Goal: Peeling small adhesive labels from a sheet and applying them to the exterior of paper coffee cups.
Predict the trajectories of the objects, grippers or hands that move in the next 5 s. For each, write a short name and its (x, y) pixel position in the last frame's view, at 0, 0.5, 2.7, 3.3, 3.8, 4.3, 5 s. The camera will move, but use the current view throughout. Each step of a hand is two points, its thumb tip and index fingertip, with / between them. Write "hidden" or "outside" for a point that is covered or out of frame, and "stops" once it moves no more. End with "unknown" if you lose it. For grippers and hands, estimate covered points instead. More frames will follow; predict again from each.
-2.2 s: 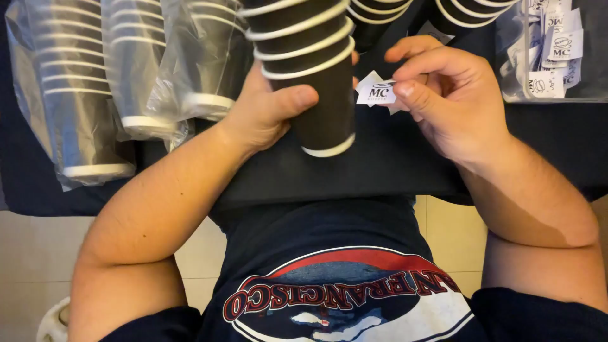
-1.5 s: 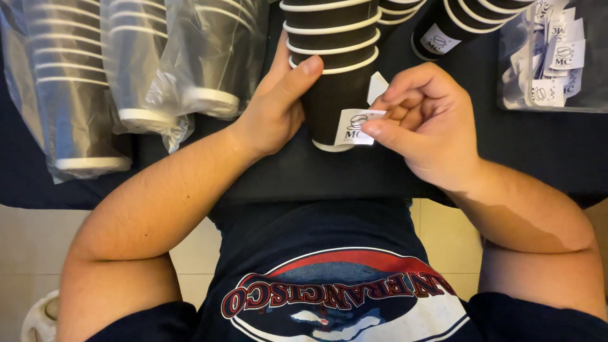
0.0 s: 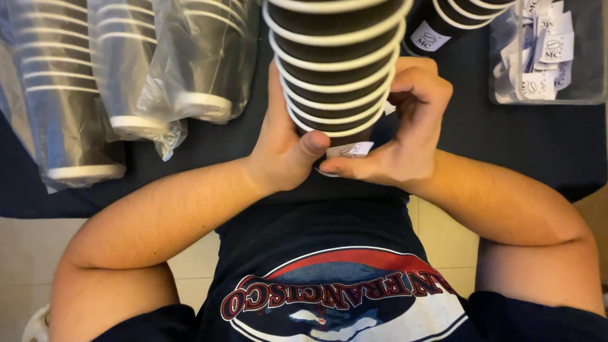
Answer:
stack of black paper cups: (336, 71) (321, 65) (247, 3) (270, 2) outside (290, 2) (290, 2)
left hand: (320, 140)/(299, 44) (324, 148)/(269, 49) (306, 44)/outside (307, 38)/outside (317, 11)/outside (534, 329)/(562, 260) outside
right hand: (326, 170)/(395, 83) (355, 184)/(376, 56) outside (311, 117)/(303, 52) (314, 104)/(322, 21) (331, 128)/(331, 40) (459, 106)/(461, 58)

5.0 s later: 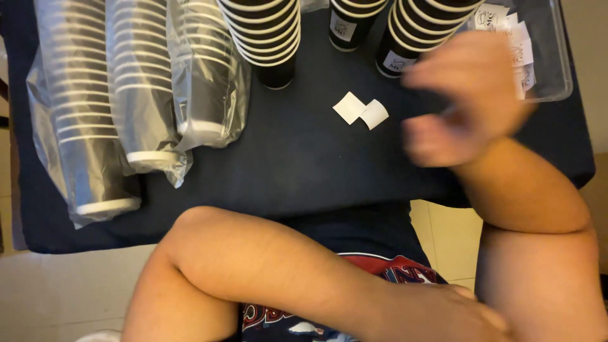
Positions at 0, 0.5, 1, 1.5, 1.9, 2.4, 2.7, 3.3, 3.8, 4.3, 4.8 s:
white MC logo label: hidden hidden hidden hidden hidden (346, 120) (333, 121) (330, 137) (332, 147) stops
left hand: outside outside/(492, 302) (329, 133)/(326, 122) (317, 125)/(316, 115) (314, 121)/(318, 112) (324, 133)/(321, 126) (321, 119)/(314, 116) (313, 134)/(312, 128) (311, 140)/(316, 137) stops
right hand: (412, 118)/(410, 77) (508, 12)/(515, 10) (480, 36)/(488, 24) (495, 18)/(515, 22) outside (342, 120)/(343, 115) (329, 126)/(331, 122) (326, 135)/(326, 134) (327, 141)/(327, 141) (327, 143)/(328, 141) (329, 146)/(329, 142)

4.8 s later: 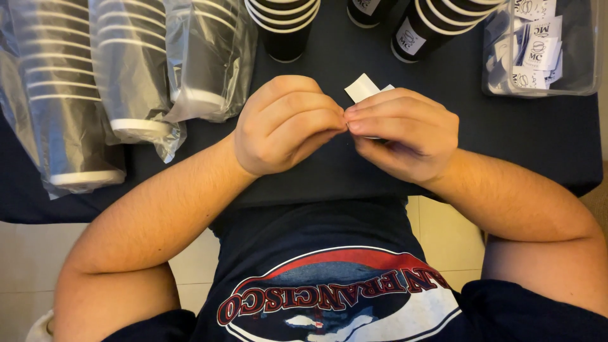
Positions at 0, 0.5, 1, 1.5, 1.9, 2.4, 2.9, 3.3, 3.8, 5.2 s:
stack of black paper cups: (283, 25) (283, 25) (283, 25) (283, 25) (283, 25) (293, 17) (302, 55) (299, 44) (312, 52) (333, 63)
white MC logo label: (355, 132) (355, 135) (347, 144) (409, 90) (418, 60) (399, 71) (401, 75) (399, 78) (355, 113) (354, 119)
white label backing paper: hidden hidden hidden (364, 111) (329, 129) stops
left hand: (339, 125)/(341, 117) (339, 127)/(336, 118) (337, 130)/(337, 119) (336, 111)/(336, 110) (310, 63)/(253, 16) (310, 36)/outside (288, 80)/(321, 53) (274, 64)/(307, 20) (309, 74)/(302, 19) (330, 95)/(316, 30)
right hand: (351, 130)/(352, 125) (351, 131)/(350, 129) (346, 135)/(344, 115) (437, 82)/(440, 72) (427, 56)/(457, 46) (408, 67)/(421, 62) (415, 68)/(421, 63) (410, 76)/(417, 70) (352, 114)/(368, 105) (329, 117)/(382, 90)

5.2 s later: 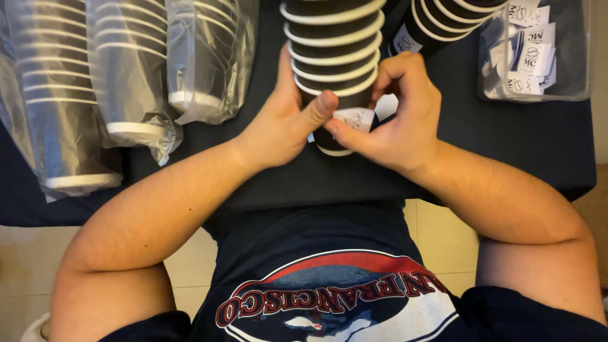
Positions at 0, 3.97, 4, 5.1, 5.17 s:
stack of black paper cups: (334, 65) (302, 29) (304, 29) (302, 41) (302, 41)
left hand: (330, 96)/(316, 32) (322, 69)/outside (321, 70)/outside (341, 128)/(340, 123) (341, 131)/(341, 125)
right hand: (328, 118)/(381, 91) (588, 22)/(589, 17) (588, 22)/(589, 17) (350, 133)/(351, 133) (350, 136)/(353, 134)

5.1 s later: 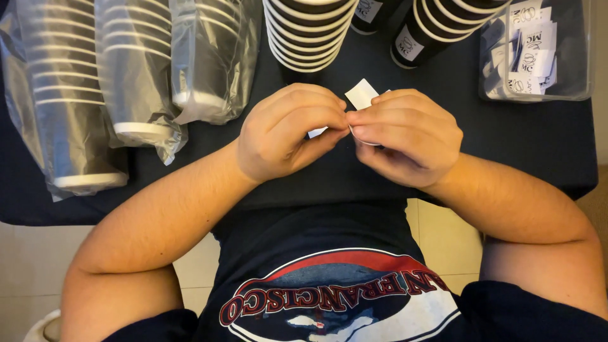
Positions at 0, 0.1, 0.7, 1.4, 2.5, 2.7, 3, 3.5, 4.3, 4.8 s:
white MC logo label: (359, 139) (360, 140) (357, 149) (358, 153) (360, 155) (360, 154) (360, 155) (358, 156) (353, 162) (351, 149)
left hand: (345, 128)/(344, 122) (345, 130)/(346, 125) (341, 136)/(348, 132) (338, 139)/(347, 134) (332, 143)/(345, 140) (338, 146)/(346, 139) (339, 140)/(346, 135) (339, 143)/(342, 136) (339, 147)/(333, 140) (340, 141)/(333, 132)
right hand: (354, 132)/(355, 132) (354, 135)/(357, 134) (352, 151)/(356, 143) (354, 156)/(356, 147) (352, 153)/(359, 147) (354, 153)/(361, 147) (353, 152)/(358, 147) (352, 154)/(356, 147) (379, 180)/(354, 158) (346, 156)/(355, 146)

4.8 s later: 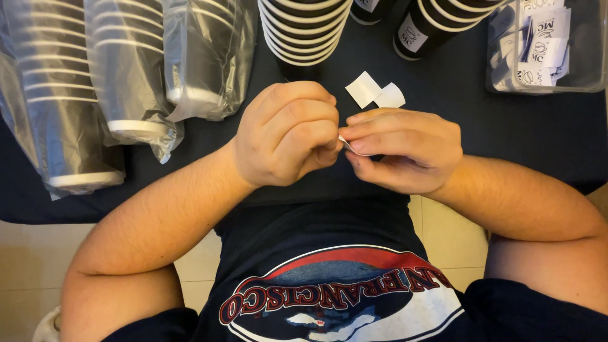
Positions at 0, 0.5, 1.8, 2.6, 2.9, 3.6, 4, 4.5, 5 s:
white MC logo label: (350, 147) (362, 145) (358, 151) (355, 161) (362, 159) (365, 163) (363, 168) (382, 113) (490, 56)
white label backing paper: hidden hidden hidden hidden hidden hidden hidden (359, 129) (341, 131)
left hand: (337, 139)/(331, 129) (342, 138)/(343, 130) (342, 142)/(336, 134) (340, 144)/(338, 135) (348, 141)/(345, 132) (348, 147)/(345, 137) (352, 150)/(348, 143) (342, 128)/(336, 128) (342, 116)/(332, 103)
right hand: (345, 154)/(354, 144) (359, 148)/(367, 140) (357, 156)/(362, 148) (376, 168)/(355, 153) (368, 133)/(360, 137) (364, 141)/(355, 144) (366, 143)/(356, 148) (416, 92)/(407, 101) (492, 44)/(518, 35)

